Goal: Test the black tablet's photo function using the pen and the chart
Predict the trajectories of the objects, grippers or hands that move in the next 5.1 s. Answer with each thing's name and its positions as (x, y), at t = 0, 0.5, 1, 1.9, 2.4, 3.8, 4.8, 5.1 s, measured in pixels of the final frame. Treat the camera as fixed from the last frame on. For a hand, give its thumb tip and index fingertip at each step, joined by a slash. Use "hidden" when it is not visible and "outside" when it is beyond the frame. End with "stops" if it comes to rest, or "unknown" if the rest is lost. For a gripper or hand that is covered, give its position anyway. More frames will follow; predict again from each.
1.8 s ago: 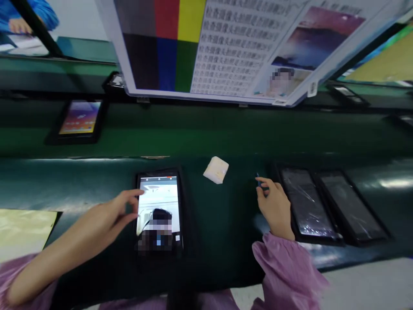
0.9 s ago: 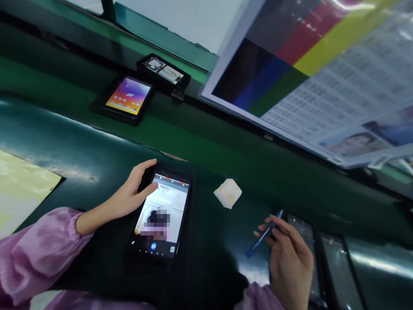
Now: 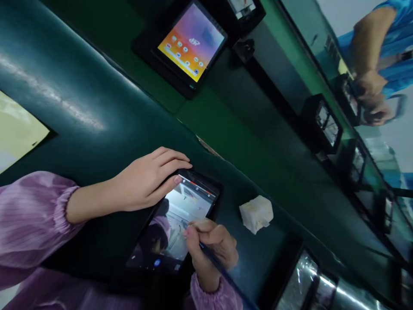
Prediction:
blue pen: (221, 270) (215, 266) (214, 264) (214, 263) (215, 264) stops

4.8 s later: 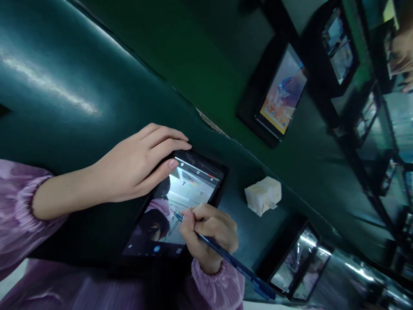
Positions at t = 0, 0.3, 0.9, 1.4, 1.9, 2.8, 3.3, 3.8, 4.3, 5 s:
blue pen: (224, 254) (224, 254) (224, 256) (224, 255) (224, 254) (225, 255) (226, 255) (226, 255) (226, 255) (318, 246)
right hand: (188, 208)/(200, 236) (188, 209)/(200, 236) (187, 210)/(200, 239) (186, 210)/(200, 237) (187, 210)/(200, 237) (189, 209)/(200, 239) (188, 209)/(200, 239) (188, 209)/(201, 240) (187, 210)/(202, 241) (376, 283)/(325, 255)

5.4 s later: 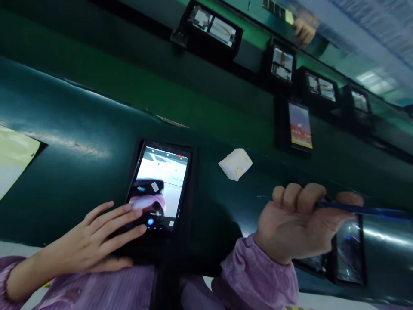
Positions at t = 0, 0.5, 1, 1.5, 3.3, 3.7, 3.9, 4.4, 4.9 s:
black tablet in tray: (159, 189) (165, 184) (241, 101) (308, 106) stops
blue pen: (332, 207) (307, 220) (303, 224) (298, 218) (270, 197) stops
black tablet in tray: (297, 126) (297, 126) (297, 126) (297, 126) (344, 159) (355, 157) (348, 154) (178, 156) (172, 164)
left hand: (129, 250)/(144, 225) (140, 222)/(129, 189) (191, 125)/(191, 90) (212, 117)/(222, 108) unknown
right hand: (359, 210)/(329, 204) outside/(316, 241) outside/(322, 244) (401, 245)/(318, 237) (381, 154)/(370, 155) (383, 149)/(375, 149) (368, 165)/(372, 167) (169, 243)/(174, 196) (183, 191)/(199, 161)

